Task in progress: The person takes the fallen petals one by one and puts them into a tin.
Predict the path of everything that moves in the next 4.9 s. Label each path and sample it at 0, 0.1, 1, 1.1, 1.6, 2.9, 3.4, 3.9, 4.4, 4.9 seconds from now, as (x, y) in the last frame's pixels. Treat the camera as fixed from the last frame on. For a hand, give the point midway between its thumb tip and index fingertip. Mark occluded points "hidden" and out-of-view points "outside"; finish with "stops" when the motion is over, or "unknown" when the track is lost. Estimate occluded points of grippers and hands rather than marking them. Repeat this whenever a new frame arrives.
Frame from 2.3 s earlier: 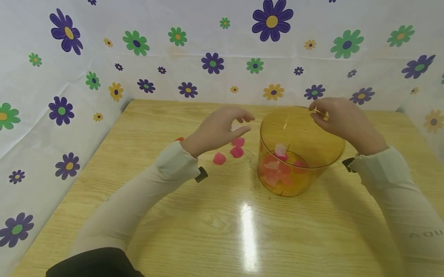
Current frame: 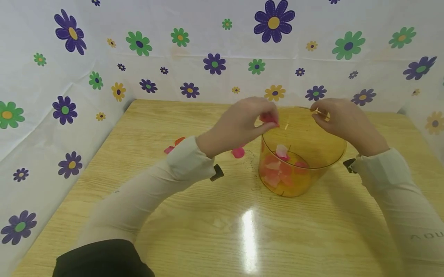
rose-red petal: (269, 119) (278, 124) hidden hidden hidden hidden hidden hidden hidden hidden
orange petal: (180, 142) (180, 142) (180, 142) (180, 142) (180, 142) (193, 128) (256, 127) (274, 146) (270, 173) (270, 173)
left hand: (265, 126) (273, 132) (230, 116) (217, 115) (183, 136) (189, 127) (248, 126) (274, 135) (262, 132) (196, 136)

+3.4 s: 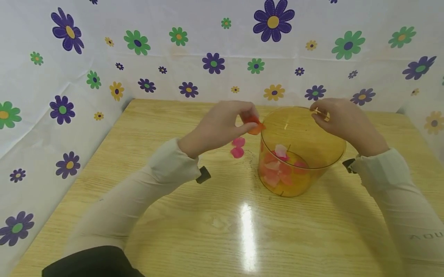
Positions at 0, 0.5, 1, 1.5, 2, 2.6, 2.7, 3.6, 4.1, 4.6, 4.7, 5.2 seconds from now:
orange petal: (255, 128) (274, 146) (270, 173) stops
deep pink petal: (169, 151) (169, 151) (169, 151) (170, 150) (170, 150) (171, 148) (172, 145) (200, 124) (263, 124) (275, 149) stops
left hand: (247, 127) (273, 135) (261, 132) (195, 136) (171, 145) (170, 149) (170, 148) (199, 129) (257, 131) (277, 132) (276, 131) (250, 122)

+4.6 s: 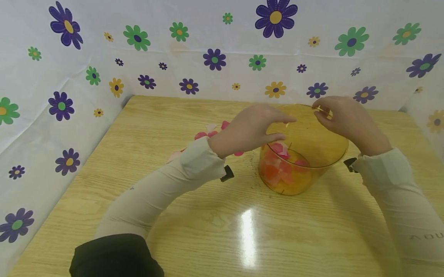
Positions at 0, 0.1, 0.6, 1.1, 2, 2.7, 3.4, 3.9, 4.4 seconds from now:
pale peach petal: (174, 156) (174, 156) hidden hidden (175, 157) (169, 143) (245, 110) (279, 143) (276, 160)
left hand: (279, 130) (278, 130) (251, 119) (196, 139) (171, 157) (170, 146) (243, 118) (280, 124) (263, 121)

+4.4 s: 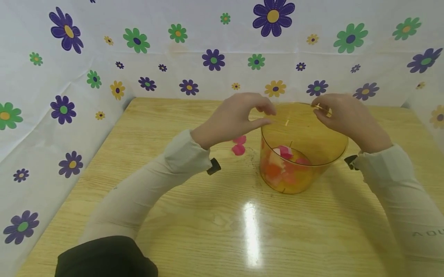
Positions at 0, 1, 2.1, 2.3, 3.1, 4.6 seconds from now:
red-orange petal: hidden (185, 154) (182, 149) (179, 145) (253, 115) (296, 156)
left hand: (261, 121) (184, 151) (180, 153) (178, 148) (249, 121) (193, 145)

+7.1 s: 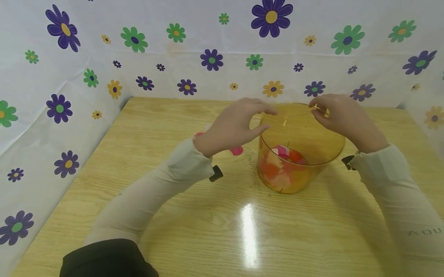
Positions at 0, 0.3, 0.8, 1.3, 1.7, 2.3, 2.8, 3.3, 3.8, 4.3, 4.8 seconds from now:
white petal: (209, 127) (209, 127) (209, 127) (212, 126) (210, 124) (204, 114) (255, 101) (296, 150) (301, 160) stops
left hand: (261, 120) (225, 104) (203, 120) (206, 126) (203, 126) (201, 116) (249, 106) (262, 116) (230, 114) (199, 133) (195, 138)

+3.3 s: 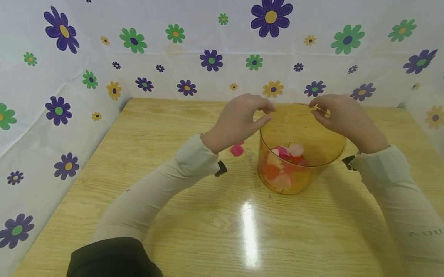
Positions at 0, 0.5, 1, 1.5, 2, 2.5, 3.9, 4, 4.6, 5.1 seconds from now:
white petal: (296, 150) (301, 161) stops
pink petal: (199, 139) (199, 139) (199, 139) (201, 138) (200, 138) (197, 141) (198, 142) (199, 143) (214, 121) (281, 121)
left hand: (262, 116) (230, 115) (199, 134) (195, 138) (195, 139) (194, 137) (192, 139) (192, 139) (207, 119) (266, 115)

